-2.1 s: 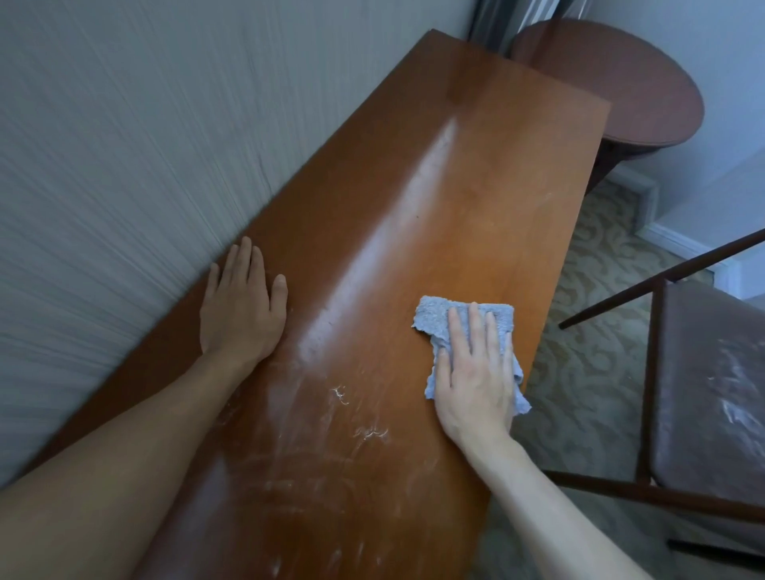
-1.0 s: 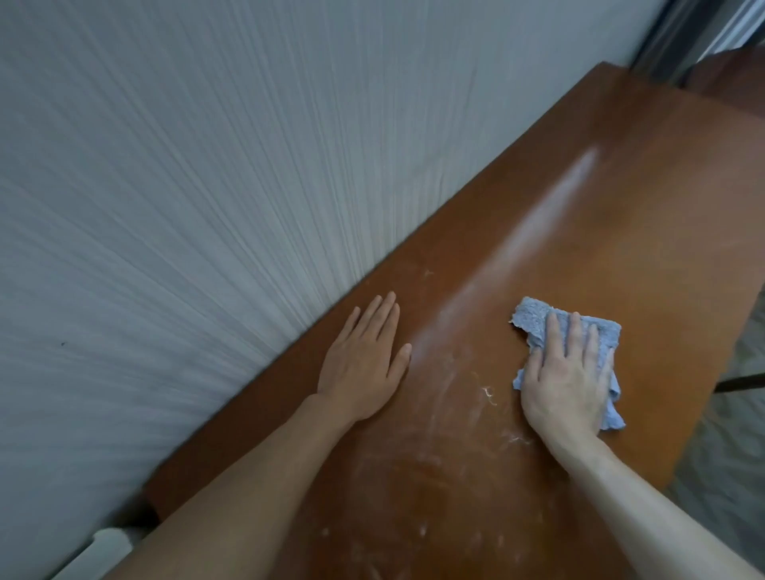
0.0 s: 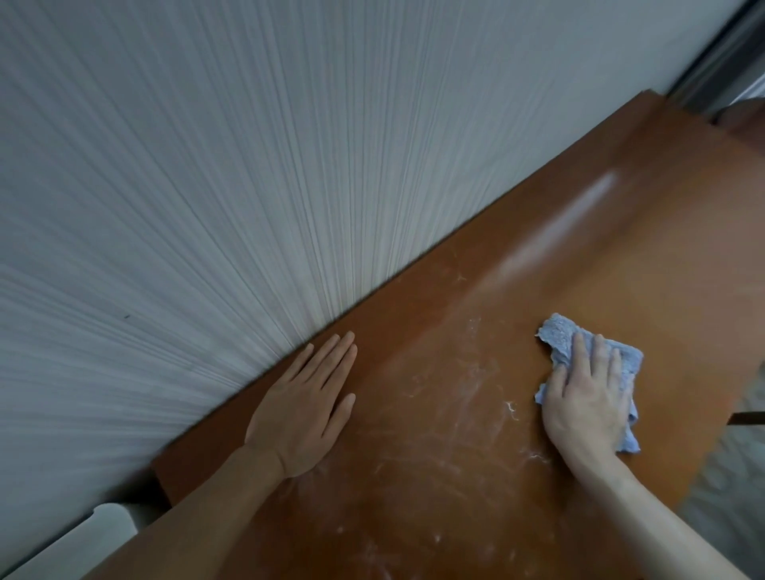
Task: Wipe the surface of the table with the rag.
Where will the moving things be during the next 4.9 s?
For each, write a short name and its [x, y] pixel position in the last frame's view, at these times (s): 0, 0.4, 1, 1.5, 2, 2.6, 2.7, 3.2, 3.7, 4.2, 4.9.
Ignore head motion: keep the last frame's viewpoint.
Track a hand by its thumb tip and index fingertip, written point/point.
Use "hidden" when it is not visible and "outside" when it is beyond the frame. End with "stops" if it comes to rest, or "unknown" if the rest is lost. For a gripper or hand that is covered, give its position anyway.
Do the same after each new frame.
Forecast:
light blue-gray rag: [589, 377] [506, 292] [397, 348] [540, 313] [421, 425] [553, 359] [553, 369] [477, 480] [612, 424] [577, 470] [575, 497]
right hand: [567, 367]/[587, 337] [479, 283]/[490, 257] [373, 361]/[365, 327] [514, 311]/[518, 281] [396, 445]/[384, 399] [527, 363]/[522, 328] [530, 372]/[524, 337] [453, 498]/[440, 447] [587, 433]/[575, 389] [556, 478]/[545, 430] [549, 503]/[542, 449]

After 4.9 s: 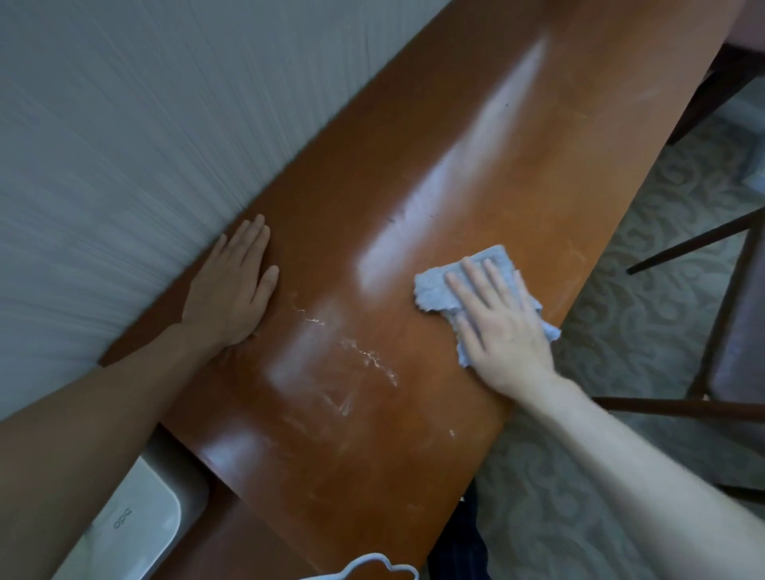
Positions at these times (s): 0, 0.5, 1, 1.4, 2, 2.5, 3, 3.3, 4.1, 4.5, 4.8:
light blue-gray rag: [484, 304] [404, 308] [549, 269] [555, 283] [544, 291] [448, 400] [384, 370] [407, 294] [389, 288] stops
left hand: [274, 265]/[262, 228] [274, 265]/[262, 227] [273, 264]/[262, 228] [273, 264]/[262, 228] [274, 265]/[260, 227] [274, 265]/[261, 229] [273, 276]/[263, 243] [245, 322]/[228, 284] [336, 485]/[283, 464] [340, 494]/[285, 473] [347, 504]/[291, 485]
right hand: [461, 312]/[455, 275] [377, 320]/[376, 280] [532, 277]/[523, 244] [535, 282]/[543, 245] [527, 291]/[526, 256] [425, 405]/[421, 358] [362, 382]/[356, 348] [407, 283]/[399, 248] [362, 299]/[358, 261] [363, 300]/[355, 255] [361, 298]/[354, 254]

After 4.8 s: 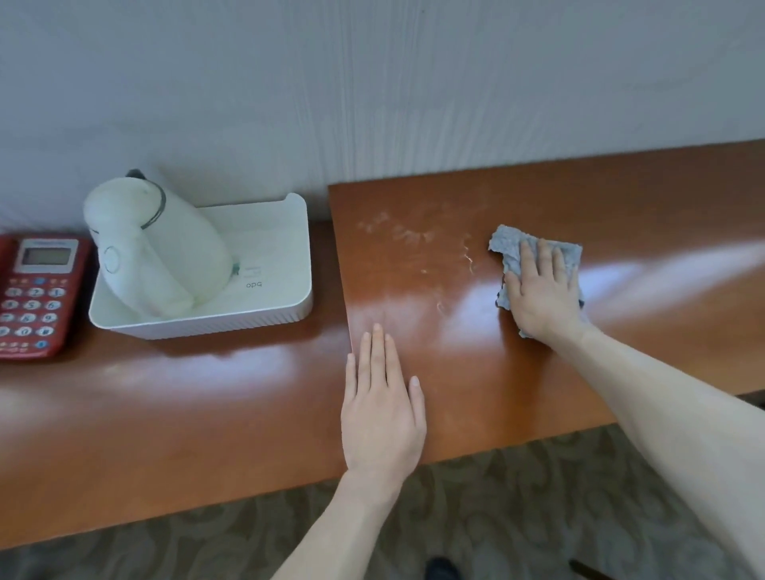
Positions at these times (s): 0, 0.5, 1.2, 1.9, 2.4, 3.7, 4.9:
light blue-gray rag: [539, 277] [496, 219] [424, 216] [456, 204] [422, 210] [371, 250] [417, 241]
right hand: [513, 271]/[529, 241] [471, 218]/[482, 192] [400, 215]/[401, 188] [433, 200]/[440, 175] [396, 207]/[403, 180] [348, 262]/[348, 229] [395, 247]/[397, 216]

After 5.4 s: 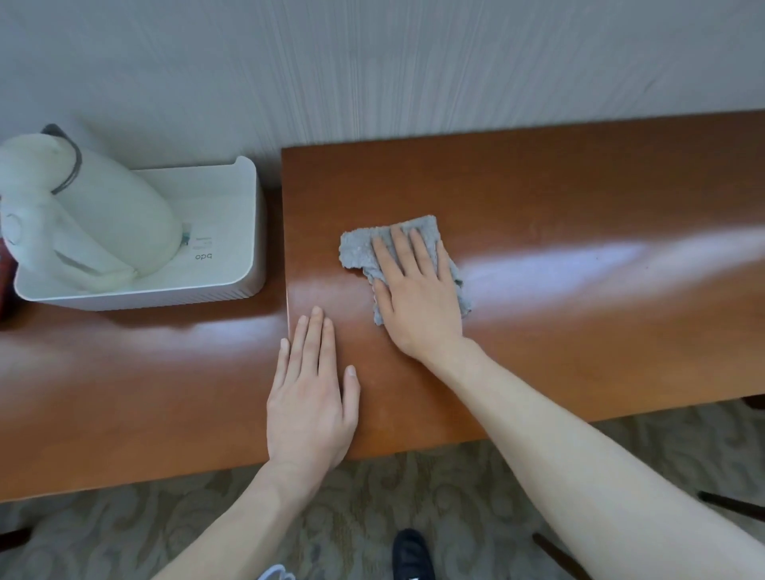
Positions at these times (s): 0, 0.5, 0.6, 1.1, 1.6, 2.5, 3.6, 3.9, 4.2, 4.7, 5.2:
light blue-gray rag: [406, 265] [401, 330] [390, 300] [349, 265] [378, 345] [354, 340] [414, 356] [391, 350] [362, 362] [441, 334] [386, 380]
left hand: [344, 366]/[320, 322] [344, 364]/[320, 320] [344, 364]/[320, 320] [344, 363]/[320, 318] [335, 368]/[326, 332] [287, 356]/[295, 336] [330, 275]/[322, 238] [332, 270]/[323, 237] [327, 266]/[323, 237] [332, 270]/[323, 240] [335, 272]/[323, 241]
right hand: [379, 277]/[383, 238] [373, 348]/[367, 304] [362, 319]/[359, 278] [330, 283]/[317, 249] [353, 362]/[349, 319] [323, 364]/[315, 325] [380, 361]/[389, 313] [352, 359]/[364, 330] [324, 364]/[349, 339] [404, 338]/[423, 296] [345, 392]/[365, 343]

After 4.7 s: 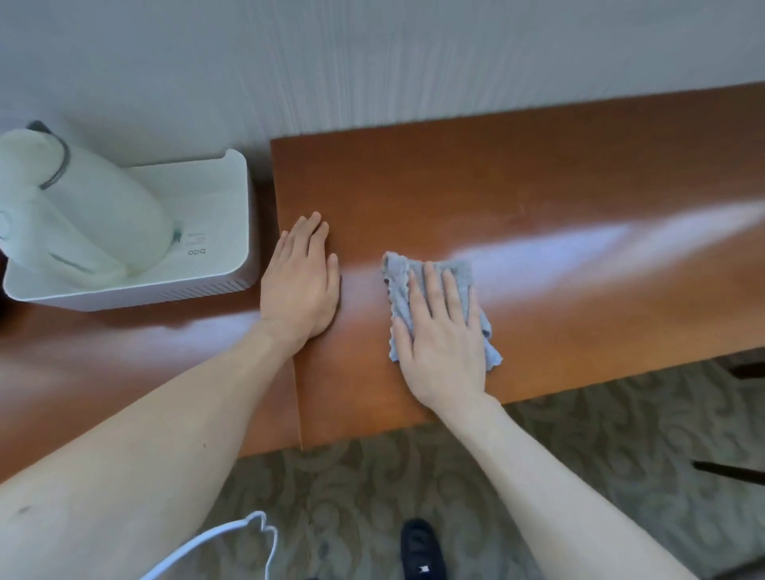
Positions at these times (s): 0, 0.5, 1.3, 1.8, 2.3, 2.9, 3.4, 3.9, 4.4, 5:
light blue-gray rag: [439, 310] [388, 358] [461, 289] [535, 212] [533, 203] [382, 167] [316, 215] [344, 345] [358, 459] hidden
left hand: [328, 253]/[317, 225] [330, 256]/[317, 227] [328, 256]/[316, 226] [327, 255]/[316, 228] [334, 255]/[315, 229] [332, 255]/[319, 229] [324, 291]/[324, 285] [299, 350]/[303, 350] [310, 421]/[314, 428] unknown
right hand: [403, 316]/[419, 274] [348, 372]/[365, 322] [431, 292]/[443, 251] [511, 201]/[536, 176] [507, 195]/[525, 165] [358, 173]/[357, 139] [296, 220]/[270, 196] [307, 384]/[273, 341] [317, 499]/[277, 464] unknown

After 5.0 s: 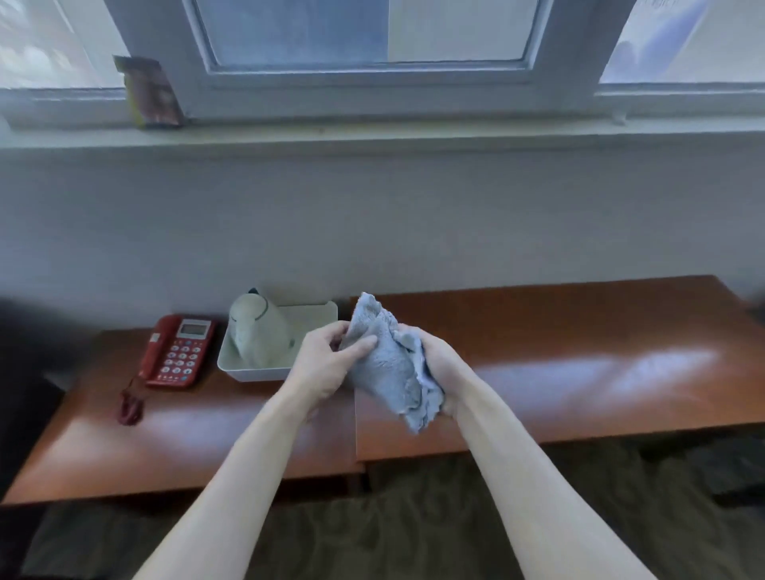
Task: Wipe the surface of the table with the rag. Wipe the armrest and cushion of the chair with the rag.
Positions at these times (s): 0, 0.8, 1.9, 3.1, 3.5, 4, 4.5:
light blue-gray rag: [391, 360] [515, 325] outside outside outside outside outside
left hand: [374, 341]/[374, 337] [498, 290]/[480, 285] outside outside outside outside outside
right hand: [393, 333]/[384, 335] [609, 308]/[561, 309] unknown

